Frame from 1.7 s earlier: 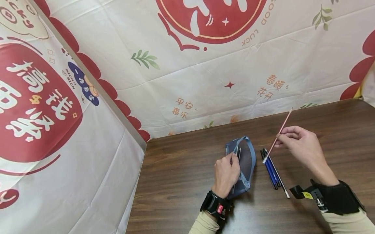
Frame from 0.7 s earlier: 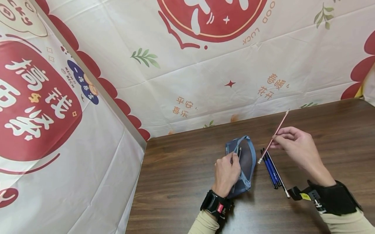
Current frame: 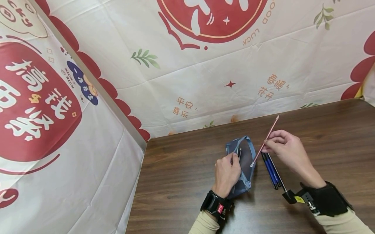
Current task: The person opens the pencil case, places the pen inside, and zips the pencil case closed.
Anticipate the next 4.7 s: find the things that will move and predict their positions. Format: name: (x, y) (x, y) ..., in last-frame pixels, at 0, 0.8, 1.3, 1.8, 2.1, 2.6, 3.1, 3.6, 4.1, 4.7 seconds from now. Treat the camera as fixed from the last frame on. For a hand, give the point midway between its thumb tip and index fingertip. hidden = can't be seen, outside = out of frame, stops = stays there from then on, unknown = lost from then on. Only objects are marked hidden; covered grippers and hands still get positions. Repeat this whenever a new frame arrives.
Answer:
red pencil: (265, 141) (259, 145) (257, 147) (255, 149) (254, 150) (252, 151) (250, 153) (249, 154) stops
right hand: (273, 139) (267, 143) (265, 145) (263, 147) (262, 148) (260, 150) (257, 153) (255, 155) stops

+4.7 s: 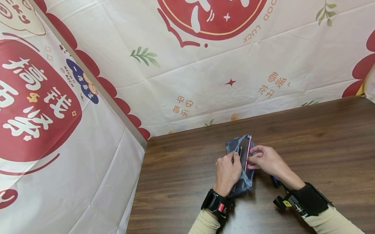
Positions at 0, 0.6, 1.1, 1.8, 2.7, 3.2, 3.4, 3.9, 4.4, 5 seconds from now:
black and white pencil: (282, 178) (282, 178) (282, 178) (282, 178) (282, 178) (282, 178) (282, 178) (282, 178) (278, 171) (281, 173)
right hand: (255, 156) (258, 152) (269, 149) (279, 156) (281, 160) (281, 162) stops

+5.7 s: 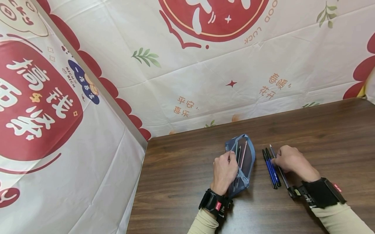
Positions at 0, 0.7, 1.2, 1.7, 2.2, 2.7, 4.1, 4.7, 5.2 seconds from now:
black and white pencil: (280, 170) (277, 165) (274, 160) (273, 156) (272, 153) (271, 150) (267, 144) (265, 144) (260, 146)
right hand: (282, 163) (279, 157) (278, 152) (278, 147) (278, 145) (278, 142) (277, 138) (276, 138) (271, 140)

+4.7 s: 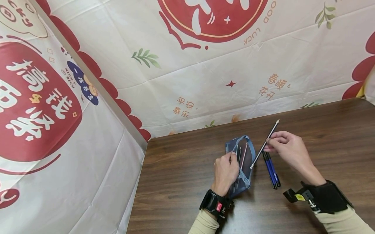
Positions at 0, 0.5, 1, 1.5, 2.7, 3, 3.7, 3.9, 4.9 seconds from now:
black and white pencil: (265, 144) (260, 147) (257, 150) (255, 152) hidden hidden hidden hidden hidden
right hand: (275, 138) (270, 141) (267, 143) (264, 145) (261, 149) (269, 148) (277, 159) (278, 160) (278, 163)

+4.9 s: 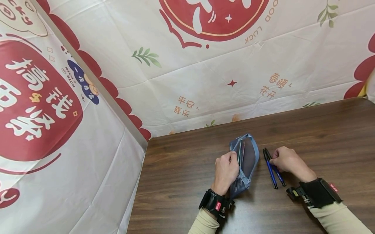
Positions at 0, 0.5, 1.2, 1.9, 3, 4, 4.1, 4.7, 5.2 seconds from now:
blue and black pen: (275, 167) (276, 167) (277, 166) (277, 159) (274, 146) (269, 145) (269, 145) (264, 144) (262, 143)
right hand: (279, 163) (279, 164) (280, 163) (280, 154) (280, 142) (275, 140) (275, 140) (271, 138) (270, 139)

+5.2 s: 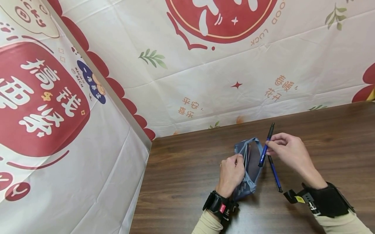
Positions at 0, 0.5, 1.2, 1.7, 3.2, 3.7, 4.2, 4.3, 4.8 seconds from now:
blue and black pen: (267, 145) (263, 146) (259, 150) (255, 155) (246, 163) stops
right hand: (275, 141) (271, 143) (267, 146) (263, 150) (265, 153) (274, 149) (276, 154) (277, 156) (278, 162)

